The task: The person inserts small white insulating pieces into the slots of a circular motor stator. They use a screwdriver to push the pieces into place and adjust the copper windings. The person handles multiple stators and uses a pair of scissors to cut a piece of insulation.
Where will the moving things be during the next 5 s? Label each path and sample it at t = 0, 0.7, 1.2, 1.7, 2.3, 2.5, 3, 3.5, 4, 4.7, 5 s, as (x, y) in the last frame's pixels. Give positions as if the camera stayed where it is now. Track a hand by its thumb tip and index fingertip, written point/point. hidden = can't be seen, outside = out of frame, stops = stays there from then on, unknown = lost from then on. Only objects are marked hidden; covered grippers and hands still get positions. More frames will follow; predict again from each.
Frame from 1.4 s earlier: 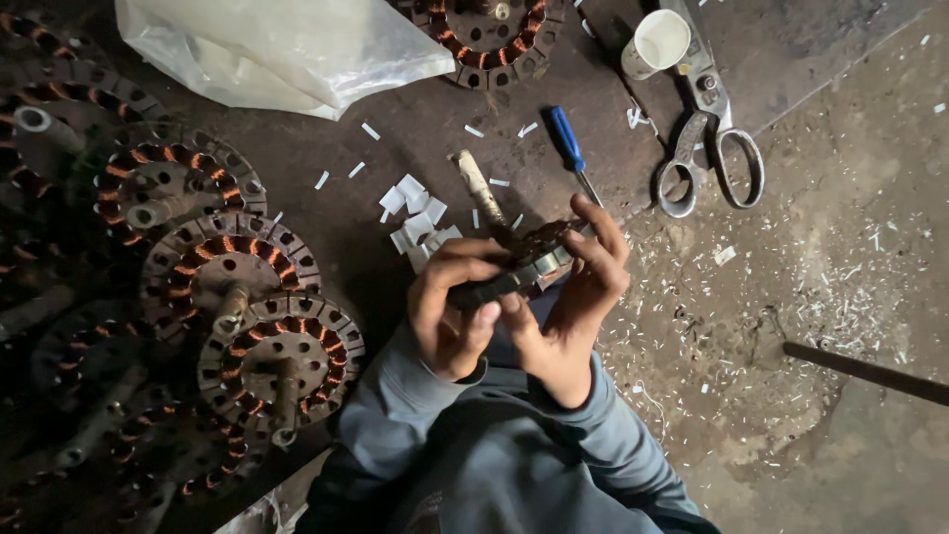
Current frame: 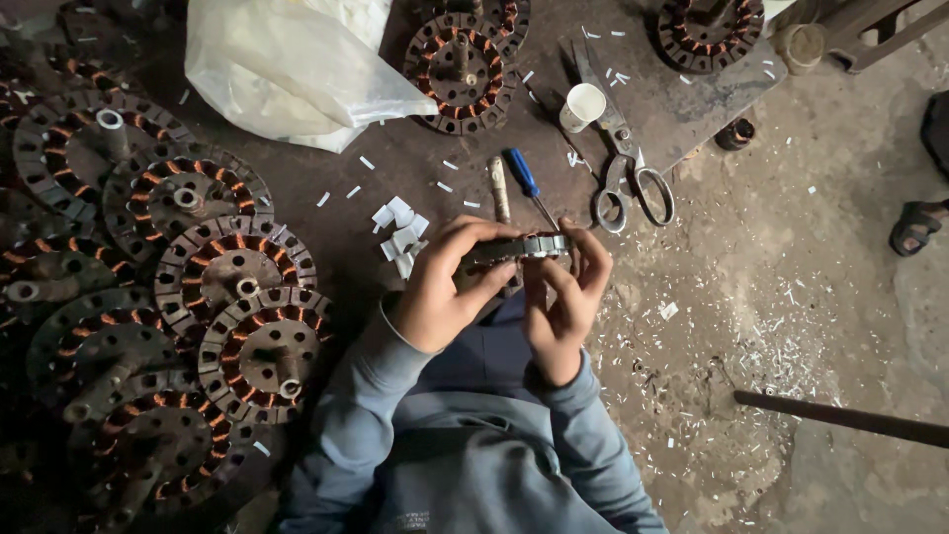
copper-wound motor stator with shaft: (516, 249) (495, 209) (493, 207) (507, 201) (519, 196) stops
blue-handled screwdriver: (531, 187) (541, 201) (548, 211) (573, 232) (498, 270) (486, 252) stops
large metal scissors: (620, 141) (620, 141) (620, 141) (620, 141) (620, 141) (620, 141) (624, 148) (654, 318) (525, 305) (587, 290) (649, 141)
small white insulation piece: hidden hidden hidden hidden hidden hidden (425, 238) (452, 241) (518, 268) (503, 256) (505, 246)
left hand: (512, 265)/(514, 232) (478, 218)/(462, 168) (466, 210)/(457, 160) (493, 195)/(478, 156) (497, 201)/(495, 147) (443, 198)/(444, 167) (427, 245)/(431, 234) (453, 244)/(447, 235) (501, 285)/(505, 254) (494, 272)/(496, 249) (498, 255)/(499, 232)
right hand: (535, 272)/(540, 260) (531, 215)/(550, 178) (565, 237)/(566, 228) (581, 274)/(572, 275) (507, 291)/(516, 288) (520, 285)/(531, 277) (616, 203)/(639, 186) (586, 347)/(588, 335) (505, 375)/(522, 311) (554, 297)/(573, 306) (633, 170)/(647, 173)

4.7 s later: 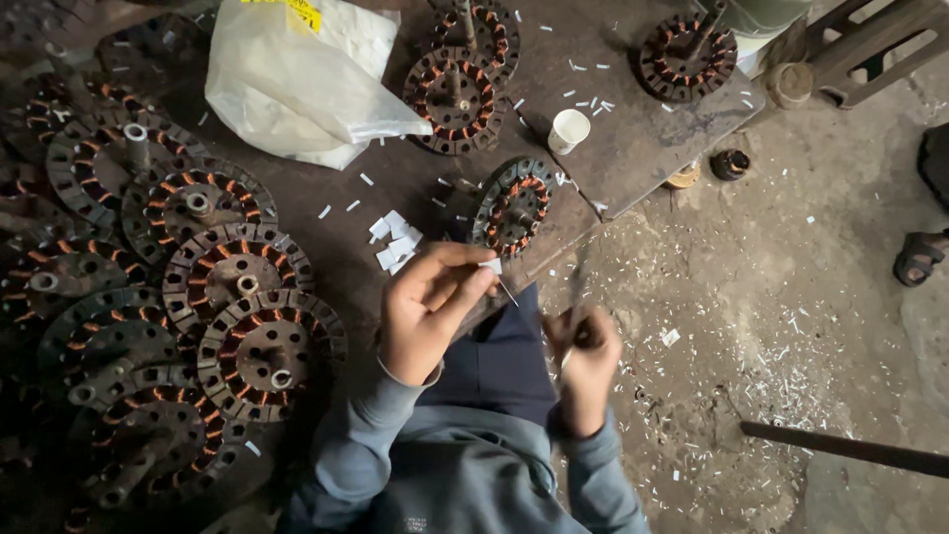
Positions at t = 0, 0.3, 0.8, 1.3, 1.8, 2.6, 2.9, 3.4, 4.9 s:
copper-wound motor stator with shaft: (510, 209) (510, 209) (510, 209) (519, 209) (521, 230) (528, 247) (529, 247) (525, 246) (527, 266)
large metal scissors: (575, 304) (633, 164) (620, 159) stops
small white insulation piece: (491, 267) (494, 258) (512, 260) (561, 212) (551, 231) (550, 254) (546, 250) (552, 245) (557, 277)
left hand: (483, 282)/(485, 261) (487, 267)/(488, 246) (506, 266)/(513, 252) (522, 201)/(519, 170) (521, 249)/(525, 234) (506, 259)/(532, 251) (499, 260)/(532, 250) (521, 266)/(503, 249) (545, 276)/(540, 243)
right hand: (546, 313)/(564, 322) (620, 192)/(634, 196) (528, 276)/(526, 261) (567, 226)/(578, 211) (562, 241)/(572, 233) (560, 262)/(562, 253) (564, 283)/(552, 254) (546, 274)/(545, 245) (579, 293)/(577, 285)

